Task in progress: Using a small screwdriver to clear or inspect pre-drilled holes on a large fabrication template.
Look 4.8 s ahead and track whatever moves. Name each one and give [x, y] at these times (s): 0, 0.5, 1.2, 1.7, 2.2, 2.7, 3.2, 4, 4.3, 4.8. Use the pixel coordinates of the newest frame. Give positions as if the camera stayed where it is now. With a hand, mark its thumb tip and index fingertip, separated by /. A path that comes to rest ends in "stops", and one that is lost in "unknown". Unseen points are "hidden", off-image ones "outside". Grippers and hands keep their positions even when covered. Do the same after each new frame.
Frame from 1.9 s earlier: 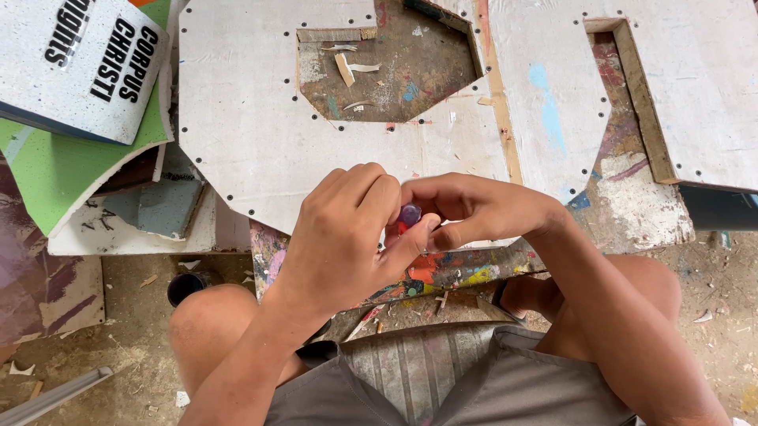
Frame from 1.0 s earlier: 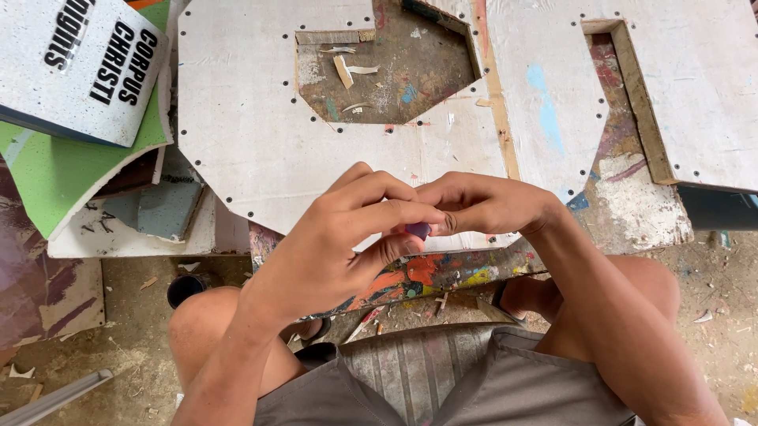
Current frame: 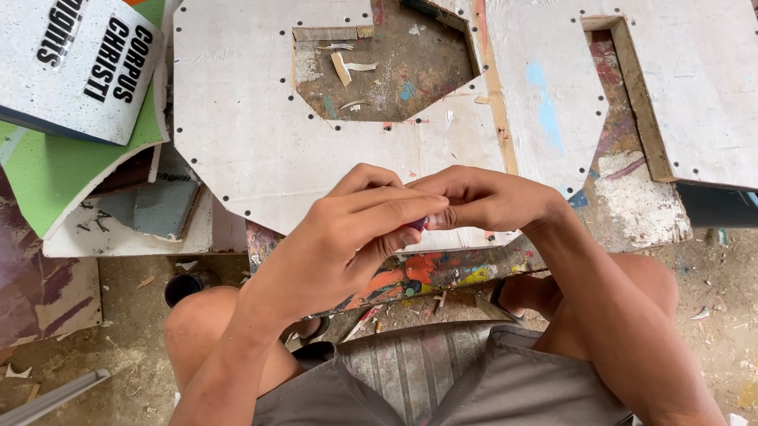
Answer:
small red-handled screwdriver: [418, 222] [409, 228] [403, 217] [407, 229] [392, 211] [394, 210] [396, 212] [410, 228] [401, 218] [406, 221]
left hand: [412, 233]/[443, 205] [450, 221]/[396, 217] [447, 226]/[404, 203] [433, 232]/[441, 215] [384, 215]/[404, 176] [387, 209]/[413, 179] [388, 207]/[418, 180] [374, 226]/[437, 214] [427, 230]/[394, 212] [430, 236]/[442, 200]
right hand: [426, 227]/[407, 237] [425, 238]/[397, 234] [421, 230]/[393, 216] [421, 235]/[405, 240] [398, 207]/[390, 238] [403, 206]/[384, 230] [405, 208]/[377, 222] [422, 231]/[417, 237] [427, 247]/[393, 225] [422, 231]/[414, 243]

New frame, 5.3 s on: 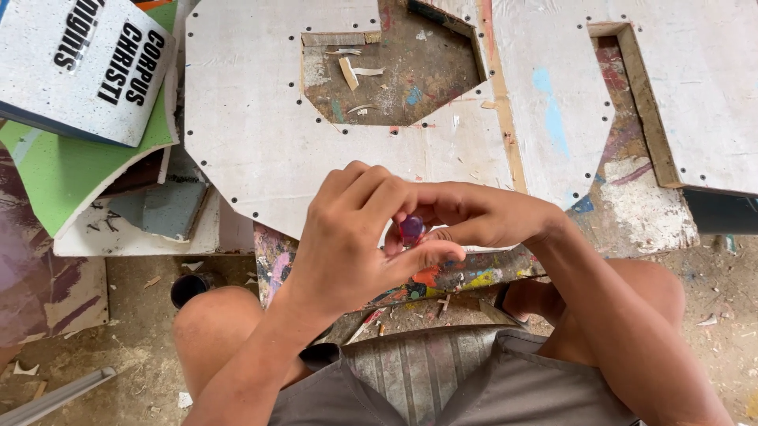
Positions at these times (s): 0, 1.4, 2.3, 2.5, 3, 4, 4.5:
small red-handled screwdriver: [411, 228] [415, 227] [404, 236] [407, 235] [405, 208] [353, 202] [331, 206]
left hand: [466, 258]/[403, 222] [462, 244]/[401, 227] [447, 253]/[392, 228] [448, 250]/[393, 230] [404, 219]/[419, 177] [358, 199]/[349, 166] [342, 211]/[331, 181]
right hand: [419, 250]/[393, 239] [424, 249]/[406, 234] [433, 255]/[404, 232] [424, 252]/[406, 234] [414, 224]/[387, 206] [411, 214]/[391, 211] [408, 253]/[413, 247]

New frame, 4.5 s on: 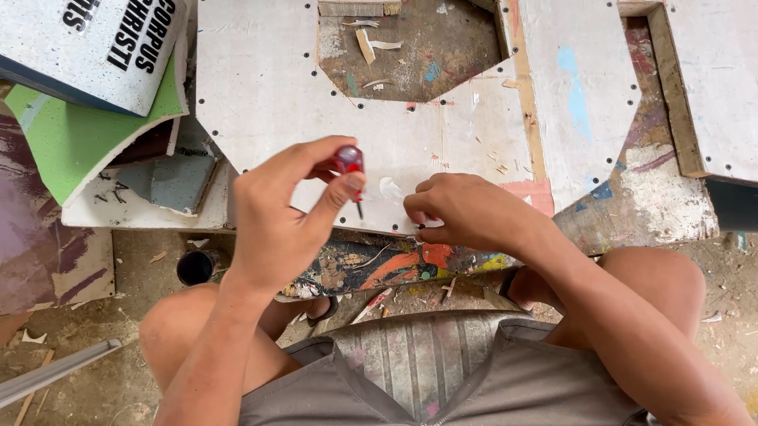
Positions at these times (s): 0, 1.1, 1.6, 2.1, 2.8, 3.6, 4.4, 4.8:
small red-handled screwdriver: [353, 174] [457, 200] [481, 188] [485, 187] [504, 190] [517, 194] stops
large white wooden letter G template: [417, 130] [441, 138] [460, 124] stops
left hand: [365, 179]/[353, 148] [462, 216]/[463, 179] [485, 202]/[487, 166] [484, 199]/[491, 174] [523, 212]/[505, 175] [482, 212]/[523, 180] [483, 215]/[521, 182] [496, 210]/[524, 183]
right hand: [422, 233]/[427, 227] [476, 237]/[478, 234] [496, 221]/[498, 211] [498, 218]/[501, 209] [493, 218]/[499, 205] [510, 213]/[533, 186] [515, 206]/[534, 183] [519, 209]/[536, 183]

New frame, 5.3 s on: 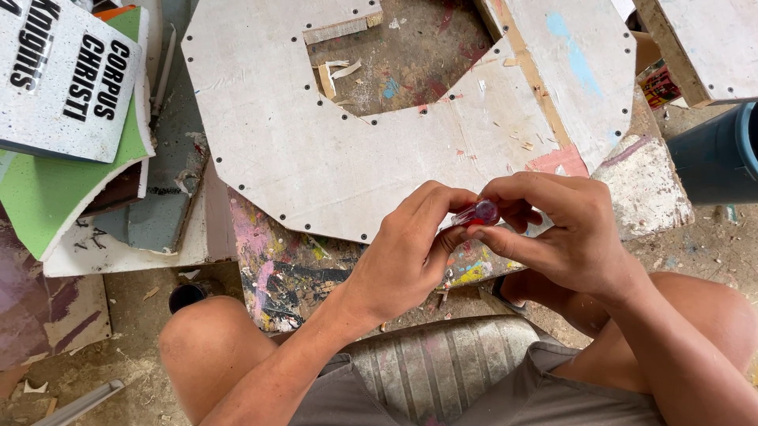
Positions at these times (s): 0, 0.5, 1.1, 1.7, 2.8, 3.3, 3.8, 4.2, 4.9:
small red-handled screwdriver: [476, 215] [475, 216] [474, 217] [469, 213] [484, 211] [474, 231] [492, 210] [485, 203] [479, 210]
left hand: [446, 235]/[473, 206] [447, 234]/[475, 208] [451, 231]/[475, 207] [465, 225]/[469, 207] [478, 221]/[481, 204] [470, 231]/[460, 224] [466, 230]/[485, 194] [470, 225]/[474, 202] [438, 236]/[481, 209]
right hand: [479, 231]/[488, 204] [473, 234]/[487, 206] [477, 226]/[489, 207] [467, 234]/[470, 197] [463, 220]/[514, 221] [446, 253]/[506, 230] [467, 214]/[515, 220] [467, 211]/[506, 210] [456, 225]/[493, 214]

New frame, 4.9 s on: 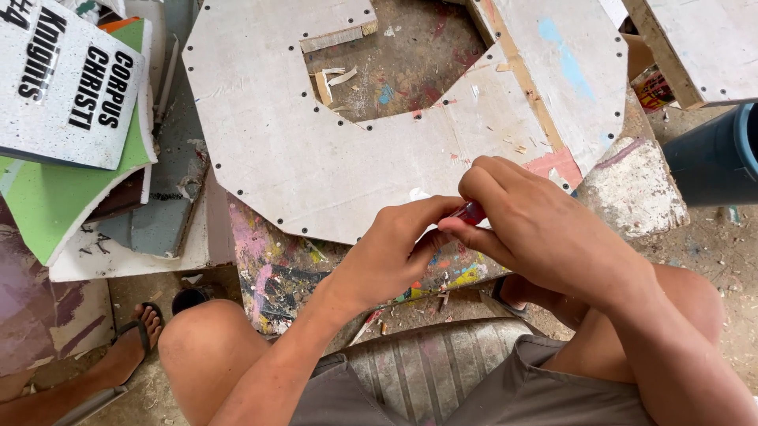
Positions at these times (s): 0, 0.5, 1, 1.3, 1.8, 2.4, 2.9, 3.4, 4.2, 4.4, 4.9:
small red-handled screwdriver: [468, 213] [456, 193] [472, 203] [457, 204] [462, 206] [460, 211] [455, 214] [464, 205] [477, 207] [466, 207] [463, 203]
left hand: [429, 239]/[470, 212] [463, 212]/[437, 214] [458, 227]/[457, 228] [461, 226]/[438, 221] [471, 229]/[466, 217] [448, 219]/[447, 233] [453, 230]/[453, 224] [447, 225]/[465, 208] [458, 227]/[466, 221] [460, 230]/[465, 204] [457, 227]/[457, 216]
right hand: [445, 228]/[482, 217] [448, 210]/[461, 174] [494, 189]/[461, 203] [506, 198]/[444, 186] [476, 209]/[463, 191] [487, 188]/[441, 222] [473, 213]/[453, 200] [488, 171]/[448, 216] [479, 227]/[454, 218] [469, 222]/[466, 192] [488, 183]/[447, 223]

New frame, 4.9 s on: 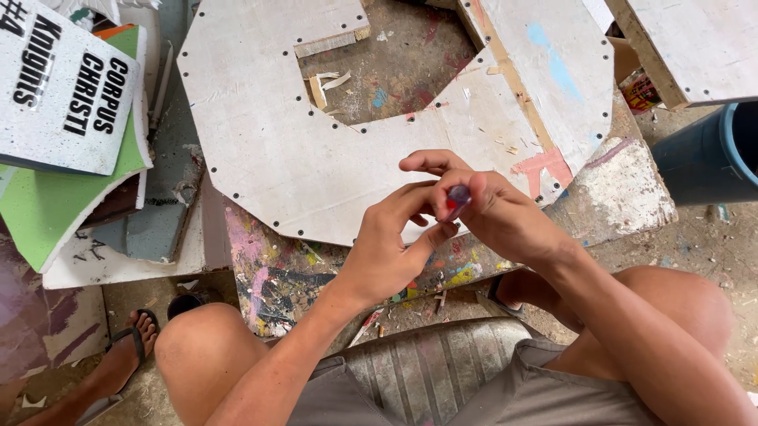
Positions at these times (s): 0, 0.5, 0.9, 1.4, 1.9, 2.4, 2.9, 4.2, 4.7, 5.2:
small red-handled screwdriver: [456, 201] [460, 203] [462, 199] [450, 225] [459, 202] [460, 203] [459, 206] [458, 205] [449, 202] [448, 222]
left hand: [452, 226]/[451, 215] [439, 226]/[454, 204] [454, 221]/[450, 200] [436, 222]/[438, 238] [441, 217]/[460, 203] [442, 214]/[464, 202] [440, 217]/[461, 205] [453, 222]/[457, 202] [458, 224]/[458, 187] [460, 236]/[443, 222]
right hand: [480, 181]/[441, 221] [512, 195]/[437, 189] [471, 206]/[457, 188] [471, 189]/[434, 242] [496, 172]/[443, 205] [499, 174]/[443, 205] [497, 177]/[442, 208] [433, 222]/[469, 182] [444, 215]/[451, 193] [473, 239]/[428, 205]

